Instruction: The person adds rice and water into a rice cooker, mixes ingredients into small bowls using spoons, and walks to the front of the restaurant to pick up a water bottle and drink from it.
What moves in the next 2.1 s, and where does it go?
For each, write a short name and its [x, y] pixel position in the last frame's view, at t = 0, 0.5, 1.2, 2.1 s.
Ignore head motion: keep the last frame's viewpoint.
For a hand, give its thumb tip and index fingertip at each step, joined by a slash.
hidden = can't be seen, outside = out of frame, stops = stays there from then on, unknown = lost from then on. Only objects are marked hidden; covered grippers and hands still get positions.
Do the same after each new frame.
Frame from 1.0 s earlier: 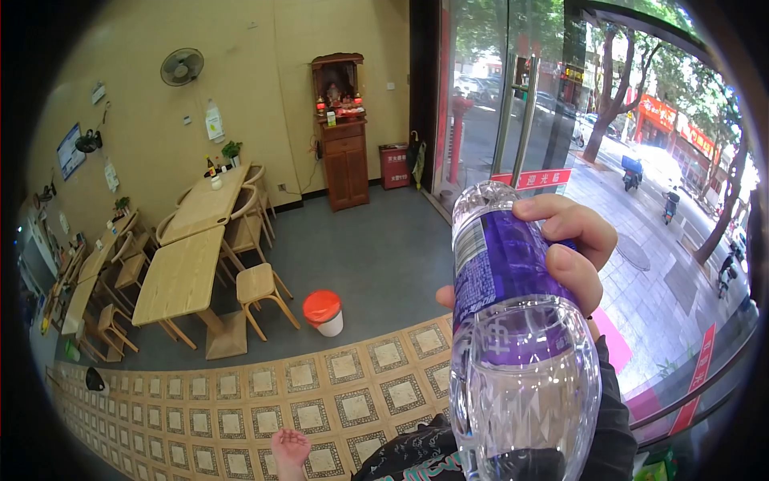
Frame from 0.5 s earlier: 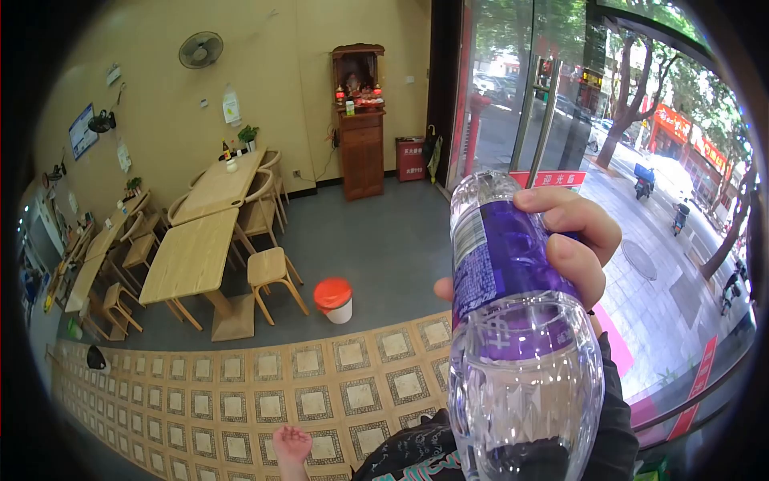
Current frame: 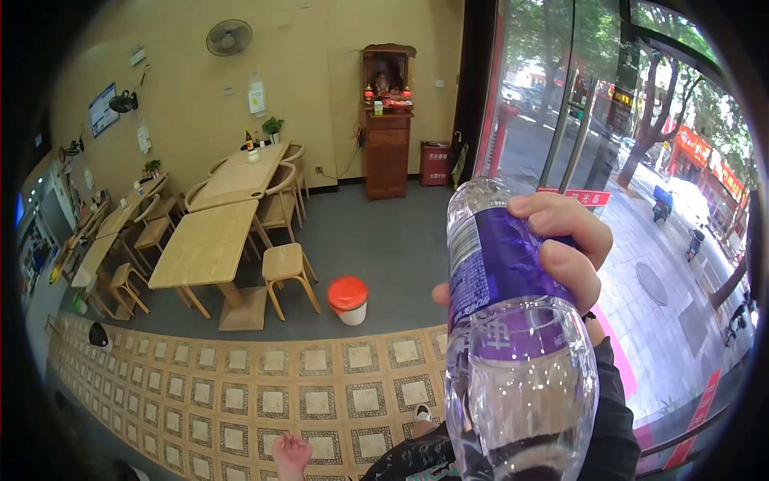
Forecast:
clear water bottle with purple label: [513, 322] [470, 157] [435, 109] [403, 126]
left hand: [280, 435]/[285, 436] [294, 375]/[298, 376] [324, 269]/[327, 270] [402, 121]/[399, 118]
right hand: [479, 267]/[536, 252] [454, 141]/[473, 126] [429, 106]/[436, 95] [400, 131]/[402, 122]

